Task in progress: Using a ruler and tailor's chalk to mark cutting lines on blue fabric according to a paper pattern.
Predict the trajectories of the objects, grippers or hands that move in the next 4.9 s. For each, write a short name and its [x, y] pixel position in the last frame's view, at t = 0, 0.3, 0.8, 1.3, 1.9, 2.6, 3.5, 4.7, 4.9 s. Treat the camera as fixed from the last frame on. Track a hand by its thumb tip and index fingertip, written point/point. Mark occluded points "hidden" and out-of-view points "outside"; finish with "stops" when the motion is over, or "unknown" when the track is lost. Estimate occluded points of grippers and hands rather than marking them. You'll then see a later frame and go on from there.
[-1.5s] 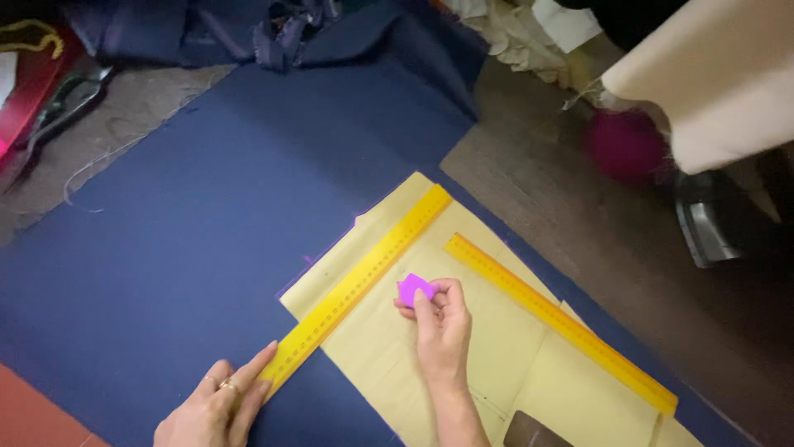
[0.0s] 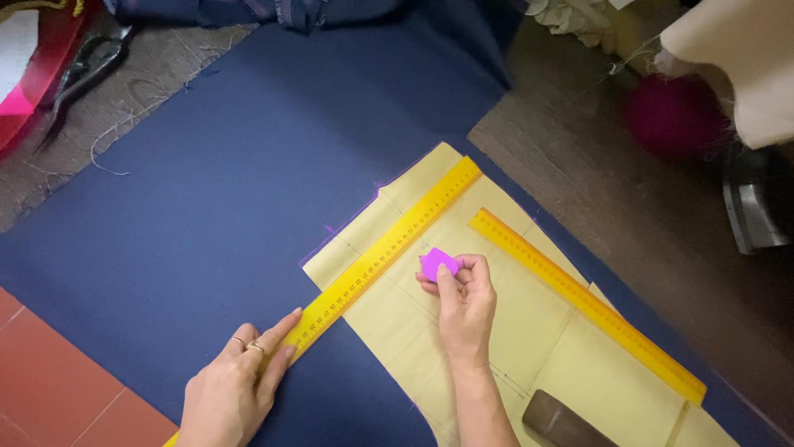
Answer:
purple tailor's chalk: [438, 264] [441, 262] [442, 260] [442, 259] [442, 259] [442, 298] stops
right hand: [436, 267]/[445, 264] [438, 265]/[447, 261] [442, 262]/[450, 260] [443, 260]/[452, 258] [439, 262]/[449, 258] [438, 302]/[445, 297] stops

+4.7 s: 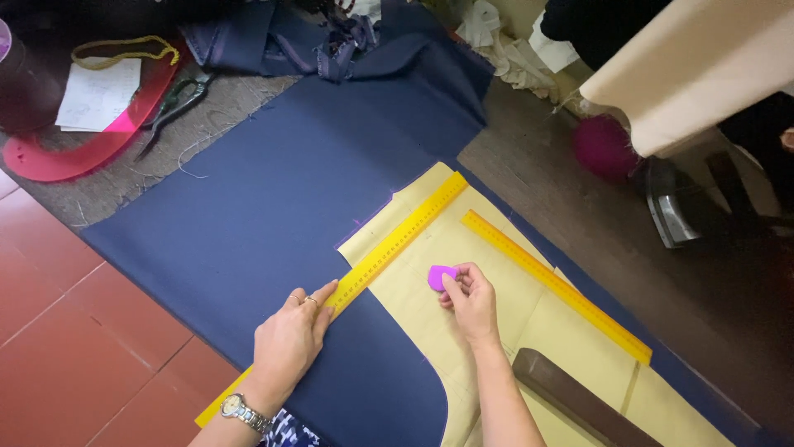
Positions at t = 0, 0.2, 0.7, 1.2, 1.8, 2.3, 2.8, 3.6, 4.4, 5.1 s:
long yellow ruler: [344, 292] [344, 292] [346, 290] [345, 288] [341, 296] [349, 285] [346, 288] [346, 289] [254, 193] [252, 201]
purple tailor's chalk: [442, 277] [442, 276] [442, 275] [442, 275] [441, 277] [440, 276] [441, 277] [441, 277] [606, 379] [442, 402]
left hand: [327, 309]/[331, 283] [330, 309]/[332, 281] [329, 307]/[333, 281] [329, 306]/[332, 280] [329, 309]/[330, 282] [327, 308]/[329, 282] [328, 308]/[329, 283] [329, 309]/[331, 282] [204, 268]/[199, 243] [215, 273]/[198, 241]
right hand: [441, 278]/[445, 275] [442, 278]/[445, 275] [442, 277]/[445, 274] [441, 276]/[446, 274] [443, 278]/[445, 278] [440, 278]/[444, 277] [441, 277]/[445, 276] [441, 278]/[445, 278] [611, 380]/[617, 381] [446, 405]/[448, 400]

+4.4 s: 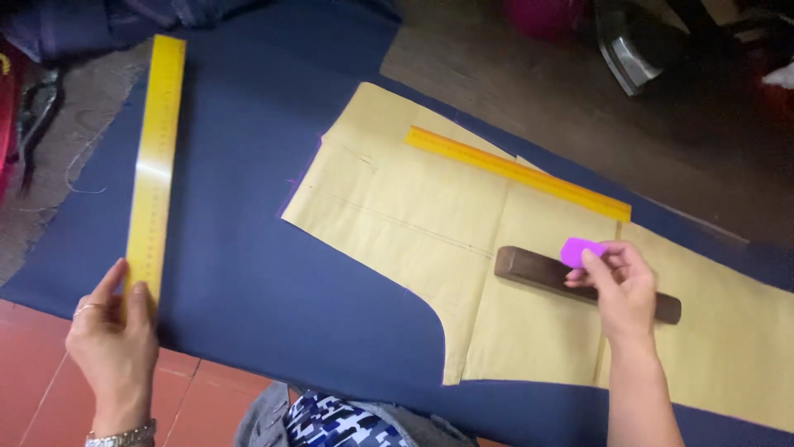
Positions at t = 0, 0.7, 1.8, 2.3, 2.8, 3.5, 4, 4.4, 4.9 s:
long yellow ruler: [151, 192] [158, 201] [133, 240] stops
shorter orange-yellow ruler: [519, 173] [519, 173] [519, 173] [523, 180] [524, 178] [525, 177] [531, 175] [551, 155] [574, 132]
purple tailor's chalk: [581, 253] [428, 327] [282, 311] stops
tan paper pattern: [533, 238] [533, 238] [533, 238] [533, 238] [533, 238] [533, 238] [533, 238] [513, 233] [521, 230]
left hand: [138, 288]/[120, 264] [157, 286]/[123, 262] [232, 246]/[215, 218] [292, 225]/[269, 198] [287, 226]/[271, 202] [290, 228]/[271, 202] [291, 236]/[271, 202] [289, 226]/[278, 202] [430, 270]/[428, 245]
right hand: [584, 254]/[590, 252] [431, 330]/[433, 325] [553, 196]/[552, 178] [542, 201]/[535, 182] [540, 203]/[532, 181] [540, 201]/[531, 180] [550, 192]/[533, 174] [565, 161]/[557, 150] [587, 150]/[588, 136]

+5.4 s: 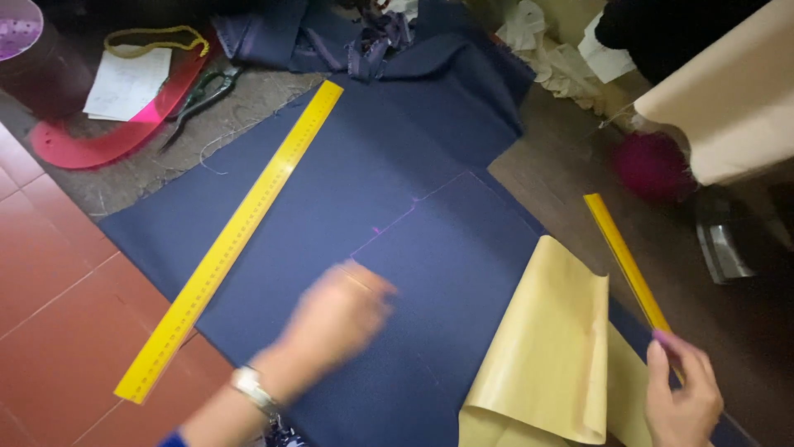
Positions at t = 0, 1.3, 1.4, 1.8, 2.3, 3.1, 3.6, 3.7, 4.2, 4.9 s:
long yellow ruler: [236, 232] [316, 248] [311, 252] [253, 245] [265, 266] [309, 269] [311, 257] [314, 260] [321, 259] [321, 261]
purple tailor's chalk: [321, 345] [321, 345] [321, 345] [321, 345] [324, 348] [459, 338] [477, 339] [480, 341] [477, 338] [474, 331]
left hand: [379, 305]/[390, 296] [339, 298]/[318, 286] [338, 302]/[317, 293] [258, 289]/[248, 271] [222, 289]/[237, 279] [304, 269]/[306, 259] [303, 259]/[304, 250] [305, 264]/[306, 256] stops
right hand: [658, 347]/[658, 333] [676, 317]/[677, 311] [677, 312]/[677, 305] [349, 355]/[345, 338] [312, 359]/[330, 335] [459, 339]/[459, 333] [478, 345]/[478, 335] [482, 345]/[482, 336] [479, 343]/[479, 333] [477, 335]/[476, 329]

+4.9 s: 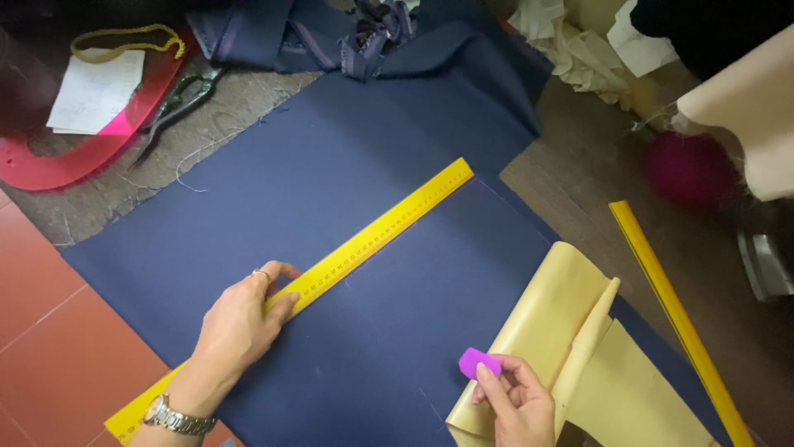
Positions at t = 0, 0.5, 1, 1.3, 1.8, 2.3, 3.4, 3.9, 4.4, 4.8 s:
long yellow ruler: [301, 293] [302, 292] [293, 267] [257, 224] [272, 252] [329, 308] [338, 299] [342, 296] [343, 305] [340, 304]
purple tailor's chalk: [479, 364] [475, 364] [448, 360] [450, 356] [499, 375] [511, 395] [502, 397] stops
tan paper pattern: [602, 385] [602, 385] [602, 385] [603, 391] [615, 406] [621, 415] [617, 416] [614, 413] stops
left hand: [290, 293]/[296, 283] [292, 296]/[296, 282] [277, 279]/[286, 261] [244, 265]/[251, 248] [295, 309]/[285, 299] [357, 347]/[341, 341] [366, 340]/[351, 335] [360, 341]/[330, 337] [393, 385]/[354, 297] [394, 390]/[370, 308]
right hand: [482, 370]/[481, 362] [478, 369]/[475, 361] [448, 366]/[445, 367] [449, 361]/[454, 366] [493, 387]/[500, 395] [511, 406]/[512, 403] [504, 407]/[505, 404] stops

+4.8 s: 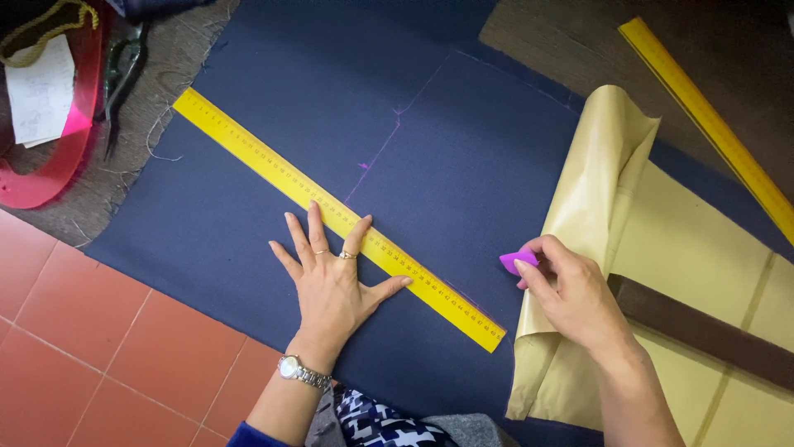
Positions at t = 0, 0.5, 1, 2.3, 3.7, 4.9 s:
purple tailor's chalk: [519, 262] [518, 260] [518, 260] [348, 194] [509, 294] [441, 294]
left hand: [414, 282]/[370, 216] [414, 283]/[371, 217] [412, 278]/[370, 215] [417, 283]/[344, 217] [383, 265]/[360, 220] [328, 230]/[338, 198]
right hand: [519, 266]/[518, 264] [518, 265]/[518, 263] [514, 264]/[517, 264] [348, 200]/[352, 193] [511, 303]/[510, 294] [444, 302]/[440, 298]

